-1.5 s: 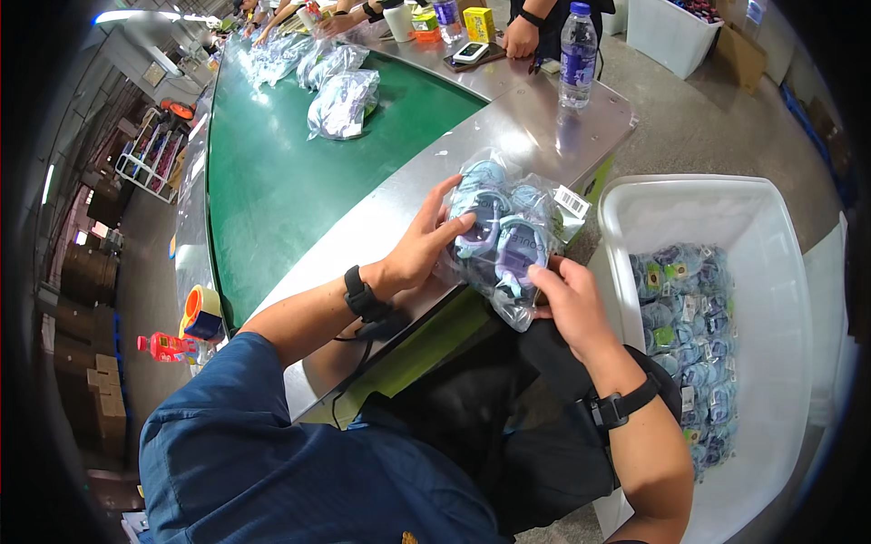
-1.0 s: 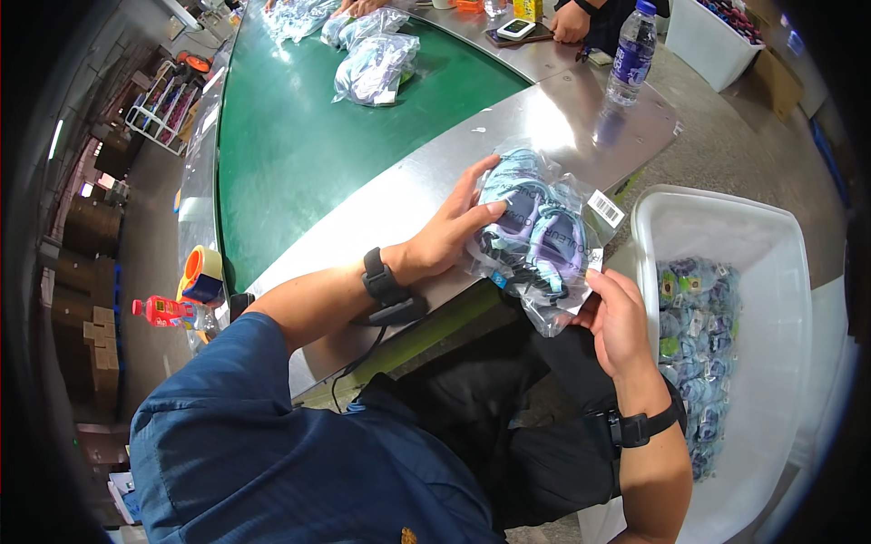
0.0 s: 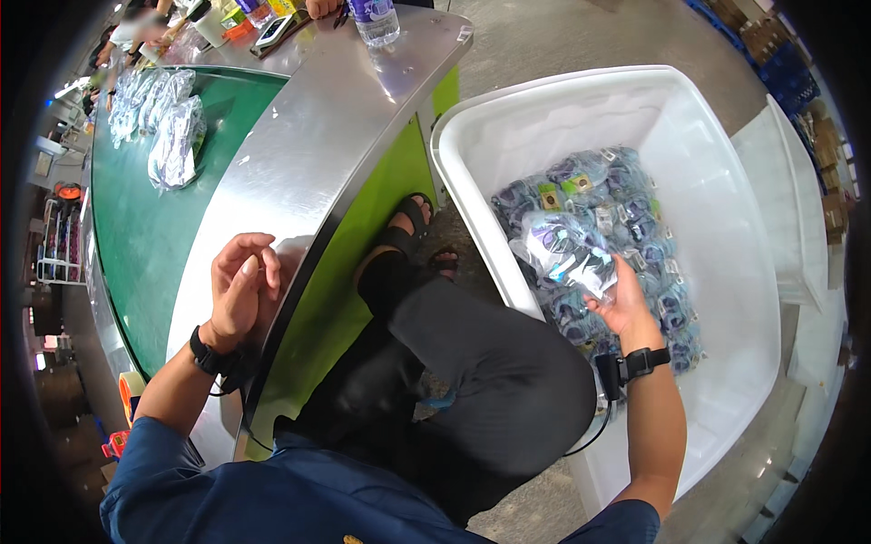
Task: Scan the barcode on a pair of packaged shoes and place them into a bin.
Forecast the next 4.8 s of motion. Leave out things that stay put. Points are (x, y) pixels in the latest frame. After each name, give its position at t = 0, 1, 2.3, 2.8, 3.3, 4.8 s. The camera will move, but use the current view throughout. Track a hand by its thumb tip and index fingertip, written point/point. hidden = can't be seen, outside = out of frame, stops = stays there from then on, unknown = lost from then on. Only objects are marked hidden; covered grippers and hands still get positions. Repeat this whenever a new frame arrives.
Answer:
bagged pair of blue and purple shoes: (176, 143) (176, 143) (184, 167) (244, 264) (617, 245) hidden
left hand: (251, 257)/(272, 238) (253, 258)/(269, 246) (191, 200)/(175, 173) (271, 257)/(201, 210) (278, 238)/(281, 215) (273, 229)/(271, 221)
right hand: (612, 251)/(591, 260) (555, 252)/(549, 259) (423, 375)/(419, 320) (236, 387)/(163, 250) (631, 257)/(672, 210) (616, 395)/(607, 386)

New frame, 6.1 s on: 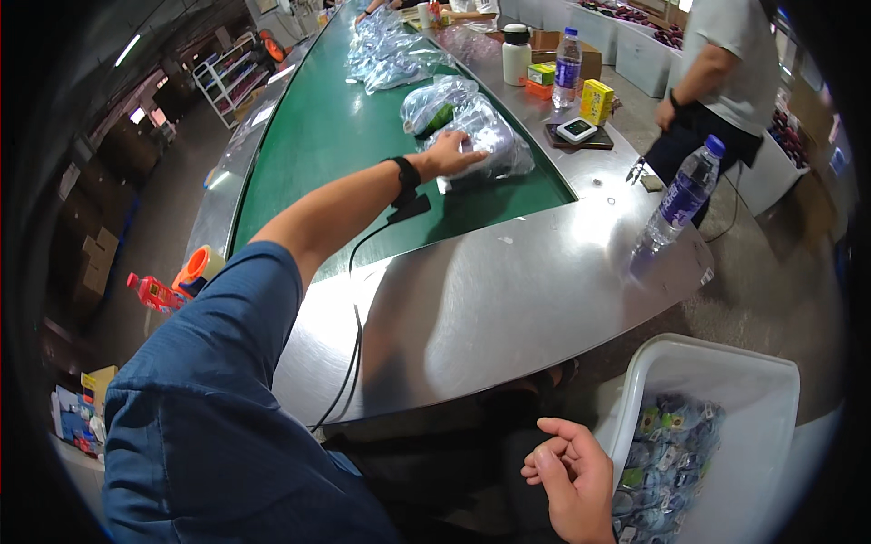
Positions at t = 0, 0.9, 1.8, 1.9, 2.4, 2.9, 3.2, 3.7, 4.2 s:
bagged pair of blue and purple shoes: (483, 143) (435, 231) (586, 467) (632, 513) outside outside outside outside outside
left hand: (483, 154)/(464, 143) (378, 212)/(429, 225) (481, 319)/(529, 347) (487, 316)/(520, 331) (460, 295)/(474, 297) (452, 291)/(461, 289) (451, 293)/(460, 294) (466, 303)/(475, 300) (492, 345)/(501, 343)
right hand: (543, 451)/(545, 425) (539, 430)/(554, 405) (646, 492)/(643, 468) (677, 530)/(677, 512) outside outside outside outside outside/(601, 537)

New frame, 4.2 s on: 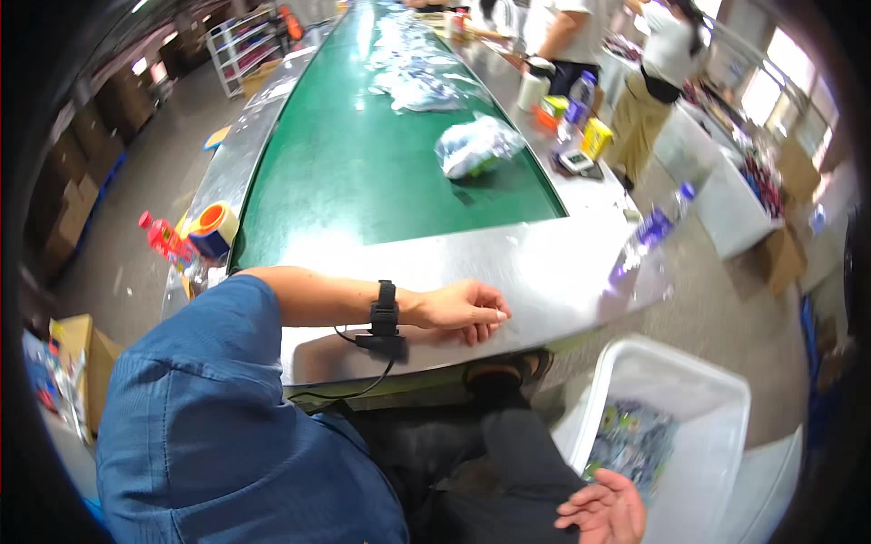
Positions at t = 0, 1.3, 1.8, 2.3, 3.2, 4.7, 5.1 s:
bagged pair of blue and purple shoes: (479, 147) (489, 175) (478, 222) (528, 304) outside hidden hidden
bagged pair of blue and purple shoes: (425, 92) (425, 92) (425, 92) (425, 92) (425, 92) (425, 92) (435, 116)
left hand: (501, 317)/(504, 319) (462, 197)/(454, 160) (460, 199)/(462, 200) (524, 297)/(532, 275) (493, 283)/(498, 282) (437, 165)/(432, 165) (408, 143)/(406, 147)
right hand: (628, 494)/(599, 471) (526, 381)/(534, 365) (525, 380)/(537, 359) (507, 371)/(580, 317) outside (547, 368)/(545, 354) (540, 374)/(545, 359)

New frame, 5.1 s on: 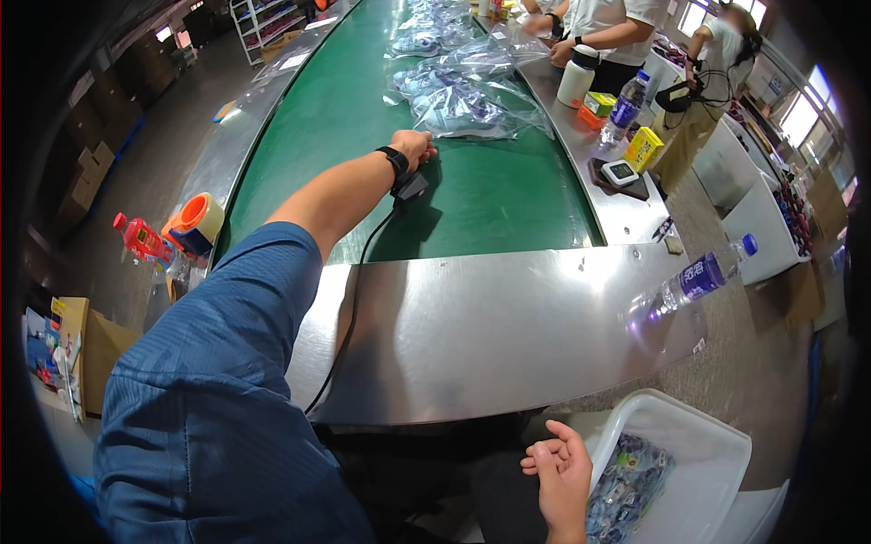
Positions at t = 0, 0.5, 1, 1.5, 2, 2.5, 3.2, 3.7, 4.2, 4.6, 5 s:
bagged pair of blue and purple shoes: (465, 109) (417, 253) (337, 396) (483, 333) (480, 439) (391, 494) (431, 471) (416, 490) (412, 496) (416, 413) (452, 419)
left hand: (432, 134)/(430, 139) (414, 269)/(408, 277) (421, 262)/(420, 235) (488, 71)/(508, 87) (408, 364)/(414, 359) (446, 328)/(423, 351) (413, 359)/(425, 364) (406, 372)/(427, 373) (429, 356)/(429, 375) (405, 303)/(397, 319) (407, 313)/(434, 270)
right hand: (539, 445)/(549, 425) (539, 439)/(549, 421) (509, 344)/(497, 344) (715, 267)/(698, 254) (559, 461)/(569, 453) (479, 423)/(484, 414) (429, 388)/(436, 376) (422, 386)/(433, 376) (414, 394)/(419, 390) outside (514, 466)/(569, 429)

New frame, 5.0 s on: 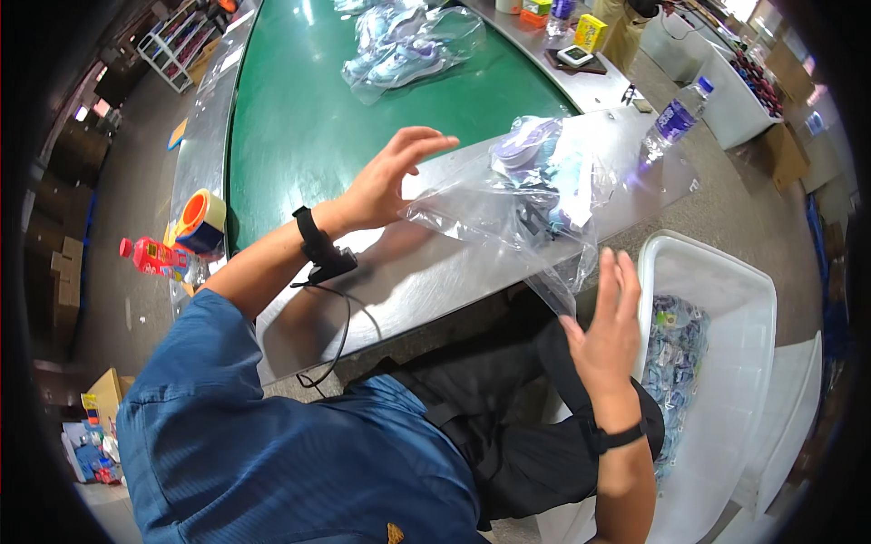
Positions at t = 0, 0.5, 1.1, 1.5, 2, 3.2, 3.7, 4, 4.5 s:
bagged pair of blue and purple shoes: (542, 184) (527, 230) (575, 241) (717, 428) (575, 493) hidden hidden hidden hidden
bagged pair of blue and purple shoes: (401, 63) (401, 63) (401, 63) (401, 63) (401, 63) (430, 87) (443, 99) (439, 230) (450, 246)
left hand: (437, 201)/(451, 152) (484, 171)/(469, 188) (496, 209)/(507, 207) (484, 196)/(490, 199) (470, 185)/(470, 186) (391, 93)/(370, 88) (411, 121)/(412, 133) (400, 278)/(402, 293) (474, 131)/(471, 134)
right hand: (578, 315)/(614, 254) (599, 230)/(592, 259) (624, 262)/(618, 252) (715, 449)/(734, 438) (577, 498)/(586, 494) (690, 425)/(698, 406) (659, 346)/(670, 307) (558, 244)/(560, 230) (563, 182)/(557, 185)

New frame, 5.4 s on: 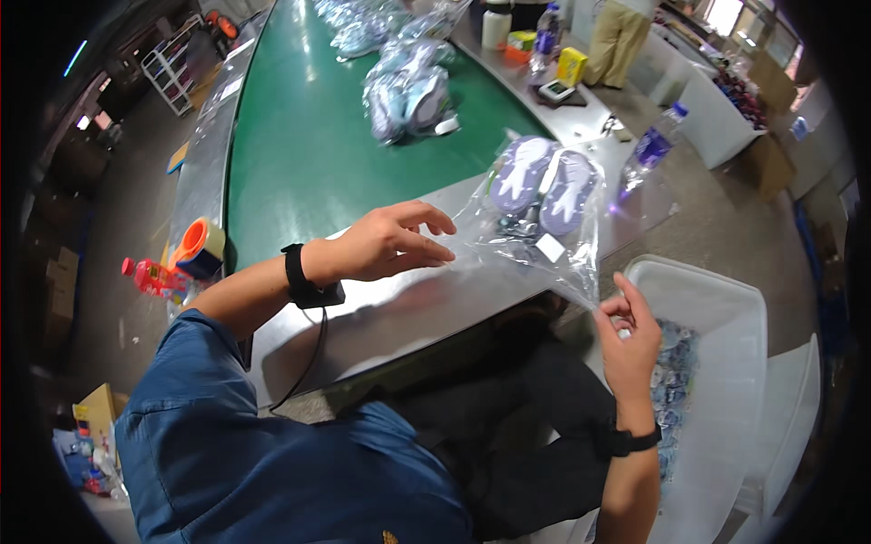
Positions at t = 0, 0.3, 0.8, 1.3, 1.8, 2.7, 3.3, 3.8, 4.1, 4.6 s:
bagged pair of blue and purple shoes: (542, 197) (531, 206) (532, 207) (536, 209) (521, 208) (504, 229) (529, 228) (705, 425) (619, 477) (561, 473)
left hand: (437, 262)/(453, 260) (414, 270)/(420, 254) (437, 300)/(436, 308) (445, 273)/(441, 294) (401, 242)/(407, 239) (460, 183)/(449, 204) (481, 239)/(491, 226) (461, 221)/(470, 220) (463, 219)/(468, 220) (456, 212)/(459, 213)
right hand: (601, 312)/(609, 288) (575, 356)/(577, 343) (447, 293)/(449, 284) (442, 297)/(446, 294) (688, 370)/(683, 354) (589, 241)/(581, 266) (562, 227)/(564, 229) (706, 445)/(720, 436) (623, 485)/(640, 474) (550, 481)/(561, 476)

